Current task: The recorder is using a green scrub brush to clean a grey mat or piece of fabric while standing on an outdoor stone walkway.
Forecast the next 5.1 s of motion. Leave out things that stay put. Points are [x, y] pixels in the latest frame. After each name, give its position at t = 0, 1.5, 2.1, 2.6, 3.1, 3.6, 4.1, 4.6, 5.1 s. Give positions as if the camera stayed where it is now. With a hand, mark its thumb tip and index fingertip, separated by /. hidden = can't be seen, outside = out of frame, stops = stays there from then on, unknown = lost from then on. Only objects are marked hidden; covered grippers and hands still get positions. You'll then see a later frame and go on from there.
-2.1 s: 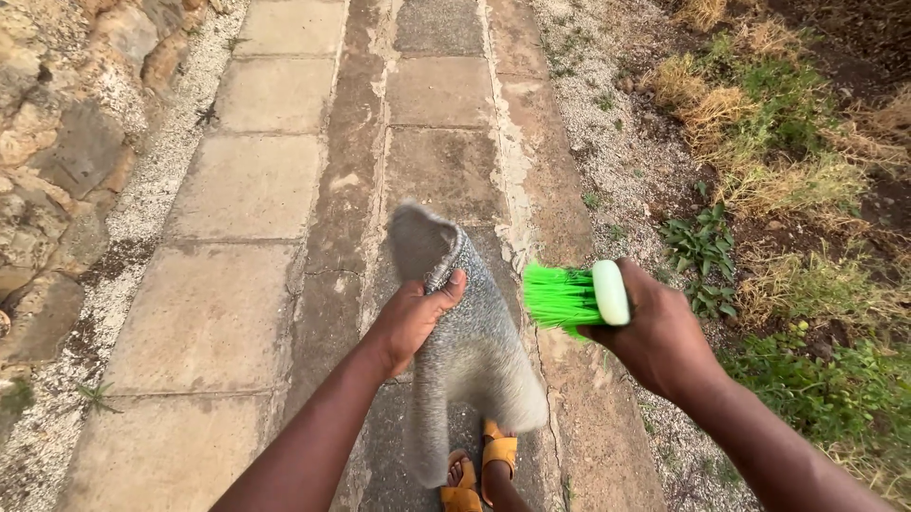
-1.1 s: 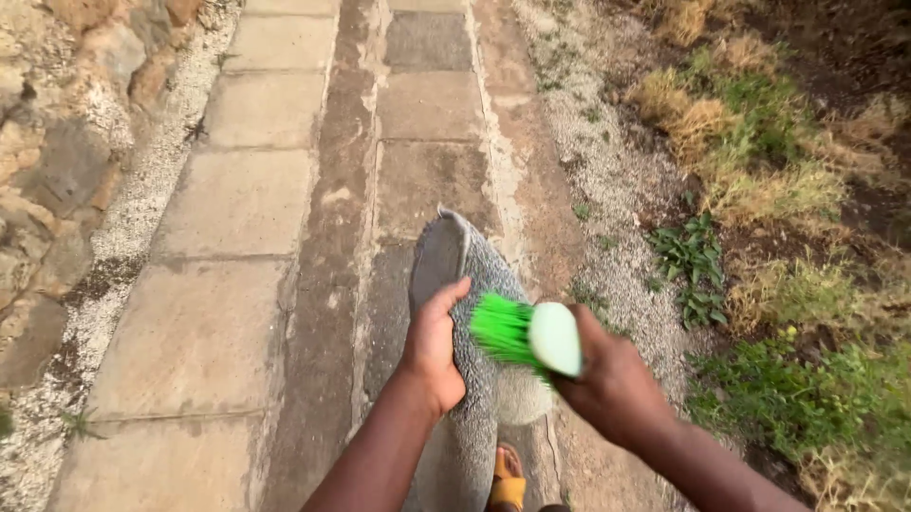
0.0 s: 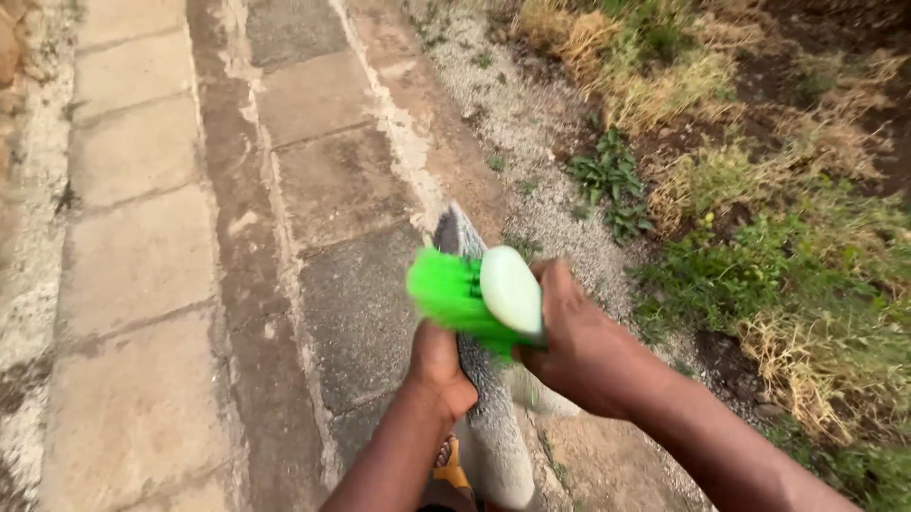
grey speckled mat: [488, 381] [465, 310] [442, 294] [434, 330] [441, 323] [433, 310] [432, 355] [435, 308] [425, 323]
green scrub brush: [487, 296] [440, 371] [479, 345] [509, 310] [505, 305] [510, 284] [440, 305] [523, 299] [488, 298]
left hand: [459, 286]/[494, 284] [426, 294]/[458, 310] [421, 289]/[454, 291] [408, 267]/[450, 277] [413, 254]/[445, 261] [398, 244]/[426, 246] [409, 243]/[437, 252] [399, 244]/[434, 248] [408, 248]/[439, 256]
right hand: [512, 347]/[533, 285] [500, 382]/[465, 344] [515, 353]/[504, 323] [543, 335]/[533, 300] [547, 329]/[540, 296] [556, 317]/[554, 267] [476, 333]/[483, 280] [544, 323]/[553, 279] [499, 321]/[512, 285]

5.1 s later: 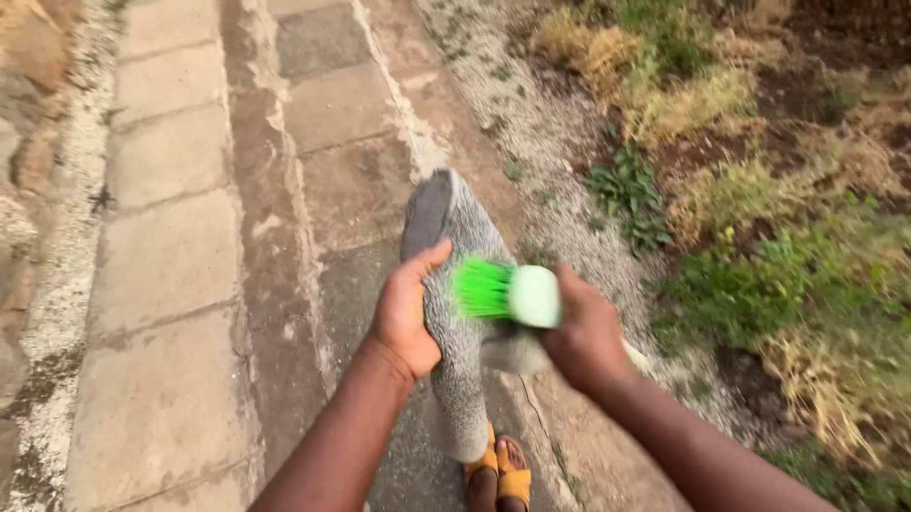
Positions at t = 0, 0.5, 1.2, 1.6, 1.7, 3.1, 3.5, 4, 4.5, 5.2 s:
grey speckled mat: [455, 316] [453, 290] [455, 303] [456, 304] [459, 309] [478, 294] [475, 284] [477, 264] [466, 357] [452, 329]
green scrub brush: [515, 294] [576, 278] [524, 252] [541, 279] [554, 282] [542, 264] [569, 285] [506, 333] [488, 311] [508, 291]
left hand: [441, 243]/[470, 252] [409, 232]/[444, 227] [446, 268]/[459, 255] [445, 284]/[443, 259] [449, 283]/[451, 263] [451, 239]/[469, 237] [458, 250]/[467, 243] [498, 278]/[504, 274] [438, 286]/[444, 276] [449, 347]/[438, 300]
right hand: [526, 317]/[540, 283] [560, 312]/[592, 267] [510, 287]/[538, 238] [542, 301]/[544, 260] [550, 307]/[553, 266] [542, 300]/[552, 249] [575, 314]/[560, 264] [524, 346]/[487, 304] [511, 334]/[491, 278] [518, 323]/[510, 259]

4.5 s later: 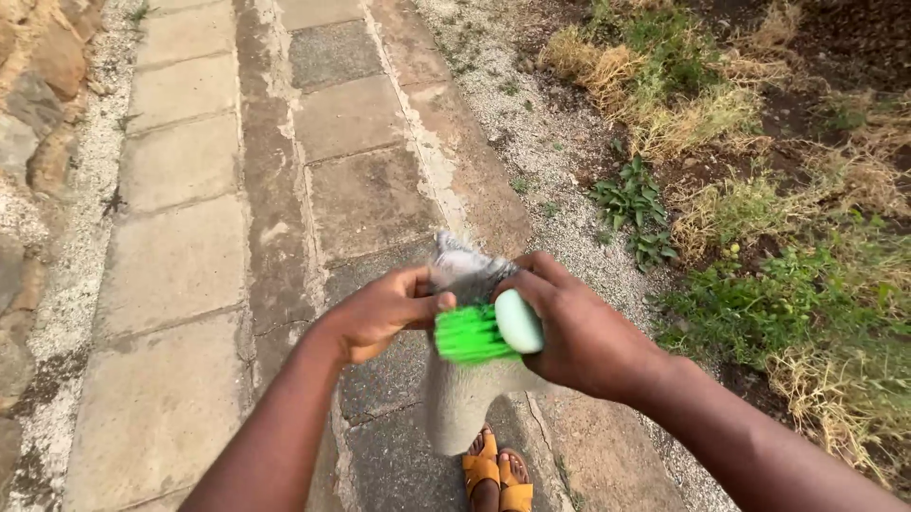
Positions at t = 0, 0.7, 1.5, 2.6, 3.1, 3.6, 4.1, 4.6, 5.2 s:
grey speckled mat: [473, 373] [459, 345] [503, 306] [496, 326] [491, 346] [484, 300] [471, 296] [458, 351] [488, 328]
green scrub brush: [495, 327] [516, 308] [541, 256] [542, 288] [558, 288] [608, 290] [568, 310] [517, 337] [562, 305]
left hand: [446, 301]/[451, 291] [454, 362]/[444, 315] [496, 276]/[506, 274] [476, 239]/[491, 243] [465, 256]/[488, 260] [452, 243]/[465, 247] [452, 250]/[460, 260] [483, 282]/[485, 274] [462, 359]/[441, 332]
right hand: [518, 351]/[499, 295] [525, 340]/[518, 276] [531, 293]/[550, 228] [547, 309]/[551, 263] [565, 307]/[570, 263] [603, 324]/[616, 290] [582, 342]/[587, 303] [519, 374]/[508, 308] [540, 324]/[546, 266]

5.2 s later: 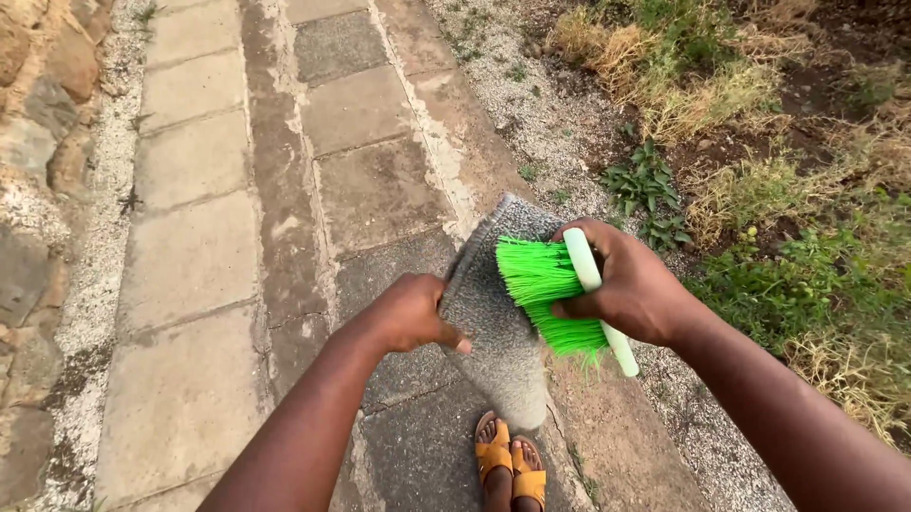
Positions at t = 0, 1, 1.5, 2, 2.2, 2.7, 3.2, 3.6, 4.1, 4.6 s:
grey speckled mat: [495, 316] [502, 281] [499, 337] [488, 363] [490, 308] [504, 333] [504, 333] [501, 330] [493, 384] [497, 334]
green scrub brush: [569, 292] [583, 268] [563, 255] [512, 260] [568, 310] [568, 297] [576, 269] [561, 265] [497, 325] [567, 301]
left hand: [469, 347]/[449, 321] [469, 299]/[451, 305] [503, 244]/[515, 258] [475, 234]/[504, 246] [475, 228]/[504, 238] [490, 248]/[514, 261] [496, 250]/[524, 265] [492, 241]/[519, 250] [477, 242]/[510, 257] [483, 245]/[508, 256]
right hand: [547, 311]/[552, 252] [561, 279]/[580, 229] [553, 271]/[581, 208] [516, 299]/[539, 241] [550, 320]/[566, 266] [589, 315]/[578, 271] [569, 295]/[607, 252] [563, 302]/[593, 258] [514, 333]/[518, 280] [564, 321]/[575, 267]

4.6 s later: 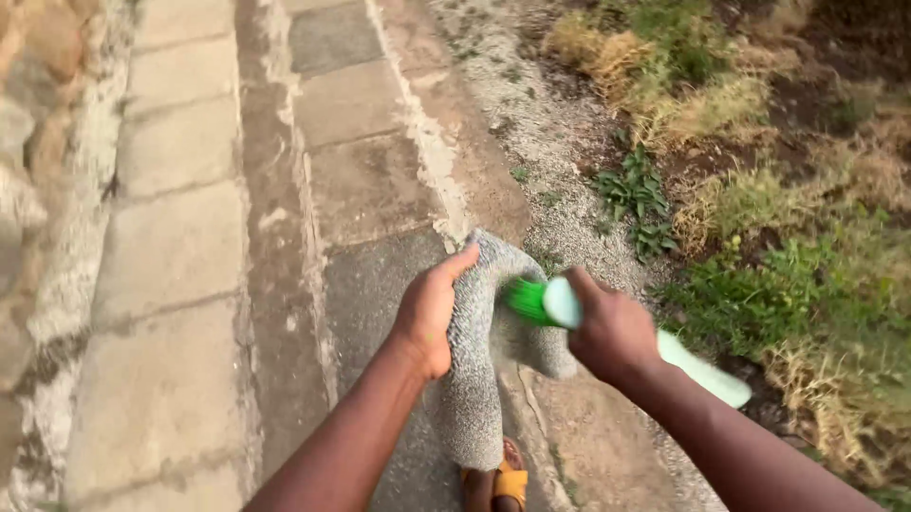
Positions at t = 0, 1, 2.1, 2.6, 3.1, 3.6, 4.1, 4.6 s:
grey speckled mat: [481, 334] [472, 355] [463, 349] [444, 384] [432, 382] [427, 401] [421, 385] [449, 344]
green scrub brush: [552, 303] [503, 303] [511, 294] [503, 346] [495, 343] [492, 347] [483, 329] [510, 302]
left hand: [470, 244]/[495, 256] [470, 235]/[494, 251] [464, 252]/[483, 272] [473, 254]/[497, 274] [499, 267]/[501, 275] [500, 261]/[474, 256] [469, 277]/[458, 284] [431, 335]/[428, 295]
right hand: [549, 323]/[561, 269] [514, 312]/[529, 253] [513, 320]/[512, 282] [507, 357]/[485, 313] [506, 356]/[473, 319] [507, 385]/[467, 315] [499, 356]/[475, 302] [517, 339]/[510, 278]

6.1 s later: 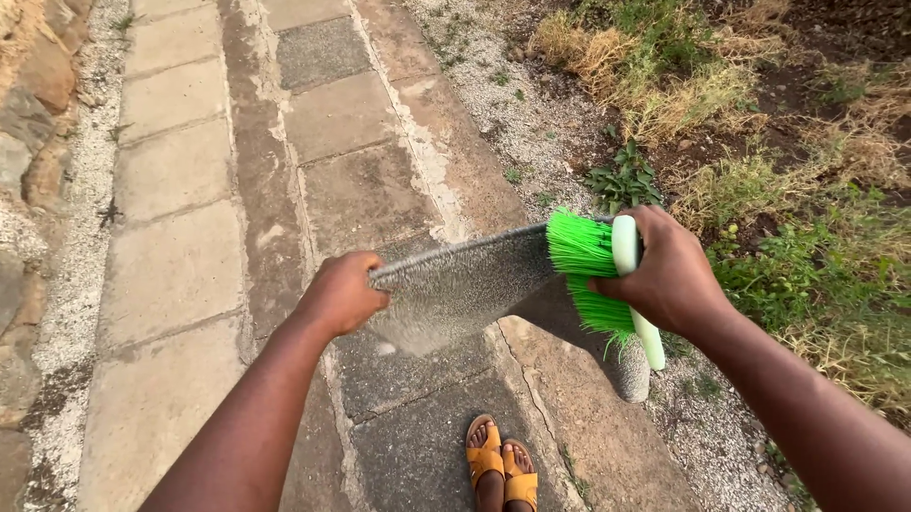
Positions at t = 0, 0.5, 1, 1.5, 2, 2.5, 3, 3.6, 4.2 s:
grey speckled mat: [491, 287] [491, 287] [484, 285] [487, 282] [454, 362] [467, 348] [486, 339] [479, 326] [505, 336]
green scrub brush: [604, 276] [617, 275] [620, 279] [613, 267] [525, 252] [538, 259] [519, 244] [514, 277] [559, 278]
left hand: [392, 304]/[382, 287] [393, 301]/[360, 264] [401, 262]/[370, 273] [437, 236]/[435, 235] [481, 284]/[483, 262] [441, 244]/[458, 261] [451, 251]/[479, 272] [465, 233]/[489, 255] [489, 241]/[520, 258]
right hand: [591, 288]/[614, 248] [602, 283]/[635, 232] [605, 280]/[636, 252] [598, 270]/[632, 239] [523, 277]/[532, 238] [529, 287]/[550, 238] [522, 276]/[536, 229] [522, 301]/[530, 250] [523, 287]/[575, 231]

